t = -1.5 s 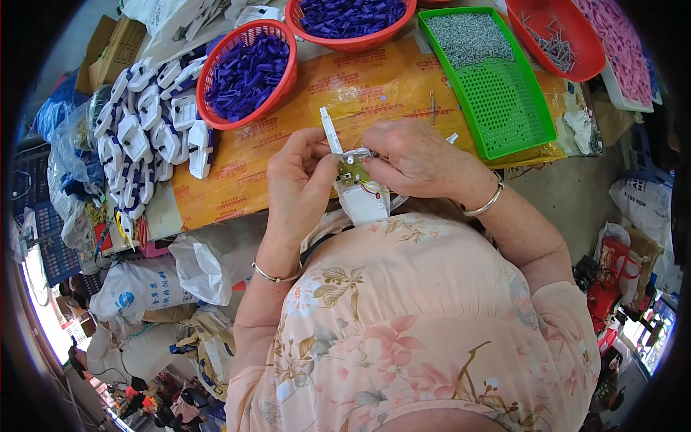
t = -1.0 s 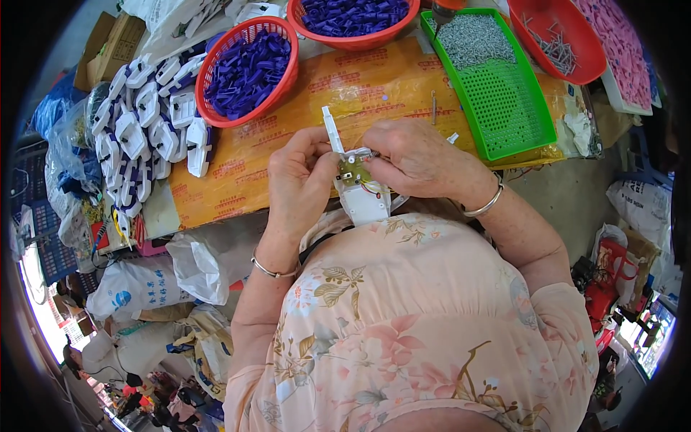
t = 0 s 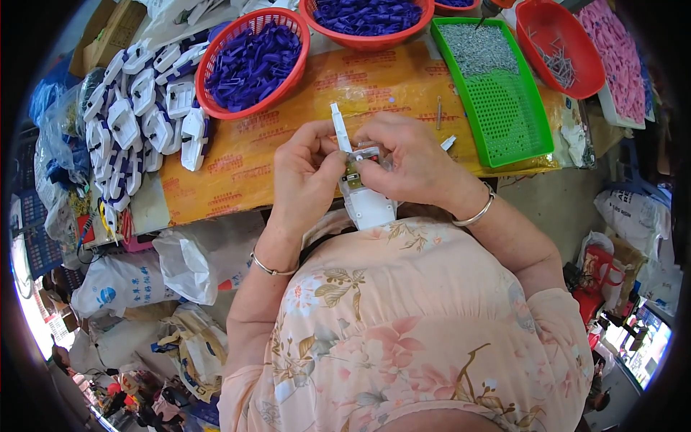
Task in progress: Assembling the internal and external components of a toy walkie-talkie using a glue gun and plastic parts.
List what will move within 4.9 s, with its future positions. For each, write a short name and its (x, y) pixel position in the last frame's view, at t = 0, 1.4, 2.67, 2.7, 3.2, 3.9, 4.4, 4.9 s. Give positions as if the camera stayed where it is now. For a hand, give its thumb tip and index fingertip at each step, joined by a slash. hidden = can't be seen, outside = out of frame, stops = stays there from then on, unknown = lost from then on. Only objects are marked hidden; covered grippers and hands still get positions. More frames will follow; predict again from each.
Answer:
white walkie-talkie back shell with circuit board: (365, 190) (370, 202) (370, 202) (370, 202) (367, 205) (369, 202) (371, 198) (369, 191)
thin metal spring: (366, 152) (370, 167) (369, 165) (369, 165) (366, 169) (367, 169) (376, 131) (371, 121)
left hand: (341, 154)/(345, 130) (352, 166)/(359, 144) (351, 163)/(357, 143) (351, 163)/(357, 143) (349, 168)/(359, 148) (351, 167)/(359, 148) (347, 163)/(357, 148) (343, 143)/(357, 143)
right hand: (367, 166)/(365, 147) (374, 177)/(375, 164) (373, 176)/(377, 166) (372, 176)/(377, 167) (371, 181)/(375, 166) (370, 178)/(376, 165) (385, 140)/(374, 140) (369, 135)/(361, 136)

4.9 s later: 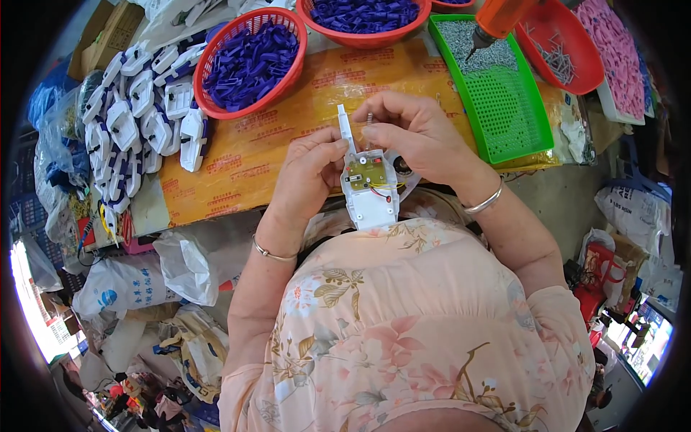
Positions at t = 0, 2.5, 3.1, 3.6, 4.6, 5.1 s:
white walkie-talkie back shell with circuit board: (368, 189) (367, 182) (360, 178) (357, 180) (370, 177) (375, 181)
orange electric screwdriver: (502, 15) (548, 15) (583, 67) (591, 82) (583, 77) (471, 50)
thin metal spring: (369, 119) hidden (395, 135) stops
left hand: (341, 141)/(355, 142) (339, 138)/(345, 149) (333, 129)/(343, 137) (329, 130)/(338, 136) (345, 128)/(349, 141) (352, 124)/(361, 135)
right hand: (367, 132)/(359, 134) (512, 10)/outside (544, 55)/(550, 58) (553, 66)/(559, 75) (556, 69)/(535, 45) (335, 120)/(375, 60)

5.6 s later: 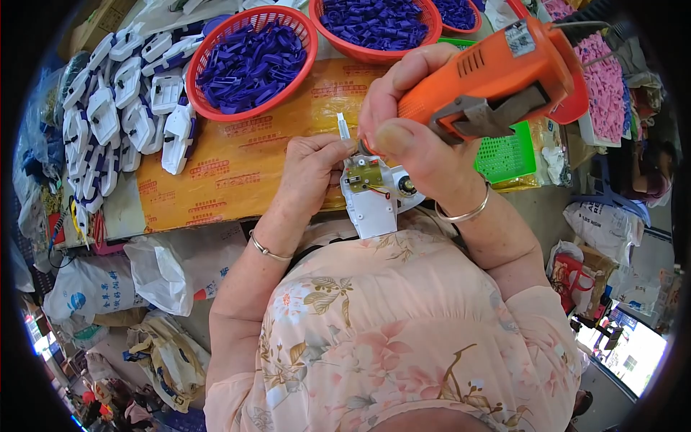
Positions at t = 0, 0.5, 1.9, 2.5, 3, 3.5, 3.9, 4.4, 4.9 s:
white walkie-talkie back shell with circuit board: (368, 197) (368, 196) (356, 199) (347, 188) (355, 184) (356, 185) (327, 183) (306, 180) (305, 168)
white walkie-talkie front shell with speaker: (406, 189) (406, 189) (406, 189) (406, 189) (406, 189) (406, 189) (406, 189) (364, 169) (360, 150)
orange electric screwdriver: (484, 86) (472, 84) (517, 57) (533, 39) (544, 28) stops
left hand: (349, 136)/(359, 148) (349, 137)/(356, 151) (362, 196)/(370, 164) (335, 176)/(347, 147) (346, 190)/(351, 147) (346, 182)/(352, 150) (324, 181)/(331, 151) (306, 175)/(312, 148) (308, 177)/(307, 134)
right hand: (352, 138)/(400, 81) (348, 126)/(381, 93) (474, 91)/(481, 41) (371, 201)/(374, 181) (374, 163)/(380, 134) (367, 168)/(367, 148) (410, 140)/(414, 120) (402, 165)/(394, 154) (390, 136)/(397, 86)

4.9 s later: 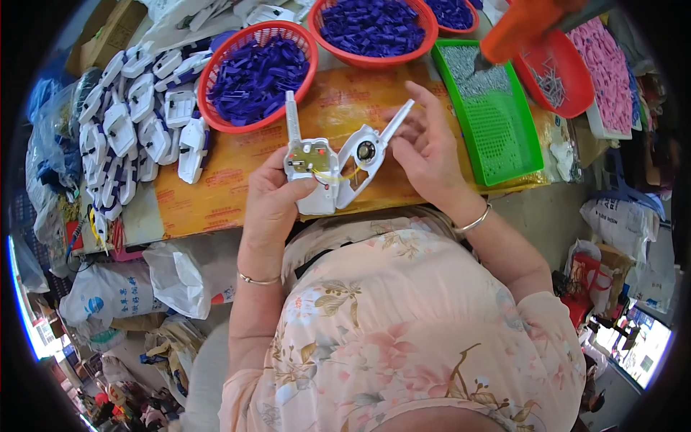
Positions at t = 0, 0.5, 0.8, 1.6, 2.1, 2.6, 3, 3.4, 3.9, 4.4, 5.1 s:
white walkie-talkie back shell with circuit board: (313, 176) (330, 178) (338, 176) (341, 179) (347, 181) (348, 186) (337, 177) (318, 175) (321, 163) (337, 169) (335, 171)
white walkie-talkie front shell with speaker: (363, 158) (377, 163) (377, 163) (377, 163) (377, 163) (377, 163) (377, 163) (368, 154) (372, 147) (368, 148) (338, 159)
purple plastic knob: hidden hidden hidden hidden (364, 141) (362, 137) (346, 131) (311, 125) (305, 120) (319, 123) (314, 128)
left hand: (317, 185)/(315, 144) (330, 179)/(330, 152) (340, 177)/(342, 148) (346, 179)/(347, 149) (352, 181)/(354, 149) (354, 184)/(358, 151) (339, 174)/(343, 144) (314, 174)/(316, 143) (307, 165)/(303, 134) (340, 163)/(337, 140) (338, 156)/(334, 134)
right hand: (394, 142)/(398, 93) (393, 117)/(391, 104) (384, 35)/(381, 32) (369, 35)/(372, 27) (370, 136)/(365, 136) (368, 142)/(365, 140) (387, 118)/(392, 111) (375, 176)/(380, 161) (372, 177)/(367, 122) (366, 178)/(364, 127) (346, 187)/(353, 127)

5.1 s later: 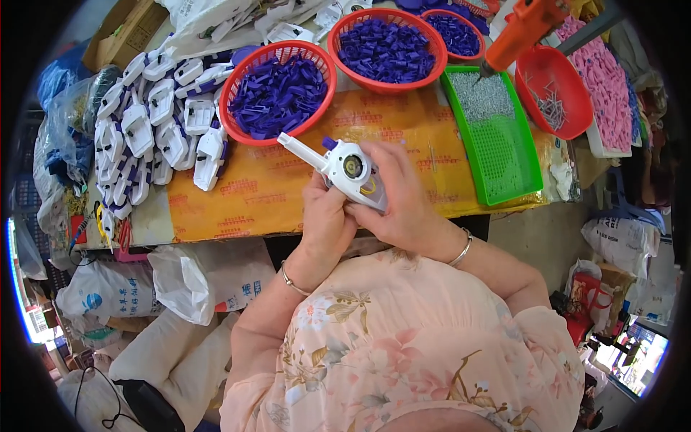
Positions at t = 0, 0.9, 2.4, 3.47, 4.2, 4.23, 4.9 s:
white walkie-talkie back shell with circuit board: (348, 186) (361, 183) hidden (377, 151) (360, 161) stops
white walkie-talkie front shell with speaker: (355, 173) (369, 173) hidden (397, 143) (379, 151) stops
purple plastic knob: (329, 144) (347, 142) hidden hidden (358, 120) stops
purple plastic side button: hidden hidden hidden (311, 133) (347, 168) stops
left hand: (351, 171)/(347, 151) (360, 186)/(359, 153) (276, 96)/(286, 82) (298, 140)/(304, 122) (343, 168)/(340, 156) stops

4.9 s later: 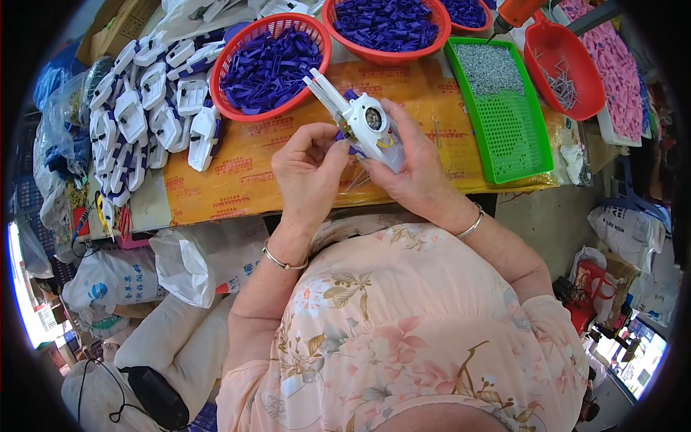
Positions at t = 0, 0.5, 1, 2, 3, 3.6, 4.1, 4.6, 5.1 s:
white walkie-talkie back shell with circuit board: (355, 138) (356, 137) (359, 148) (361, 153) (362, 156) stops
white walkie-talkie front shell with speaker: (375, 126) (375, 125) (378, 135) (372, 142) (373, 146) (369, 149) (363, 152) (358, 153) (356, 152)
purple plastic knob: (351, 95) (350, 96) (349, 104) (340, 120) (341, 123) (338, 126) (335, 127) (332, 129) (324, 132)
purple plastic side button: (345, 141) (345, 139) (345, 148) (352, 167) (346, 164) (344, 166) (339, 168) (335, 168) hidden
left hand: (344, 142)/(340, 132) (345, 142)/(335, 131) (343, 149)/(329, 129) (349, 160)/(354, 126) (358, 173)/(355, 130) (357, 172)/(349, 120) (367, 177)/(357, 127) (362, 176)/(354, 128) (363, 173)/(346, 122)
right hand: (369, 161)/(383, 99) (370, 160)/(384, 100) (370, 170)/(380, 107) (371, 174)/(380, 116) (373, 176)/(381, 121) (378, 175)/(381, 125) (373, 179)/(377, 130) (369, 180)/(372, 133) (379, 175)/(377, 128)

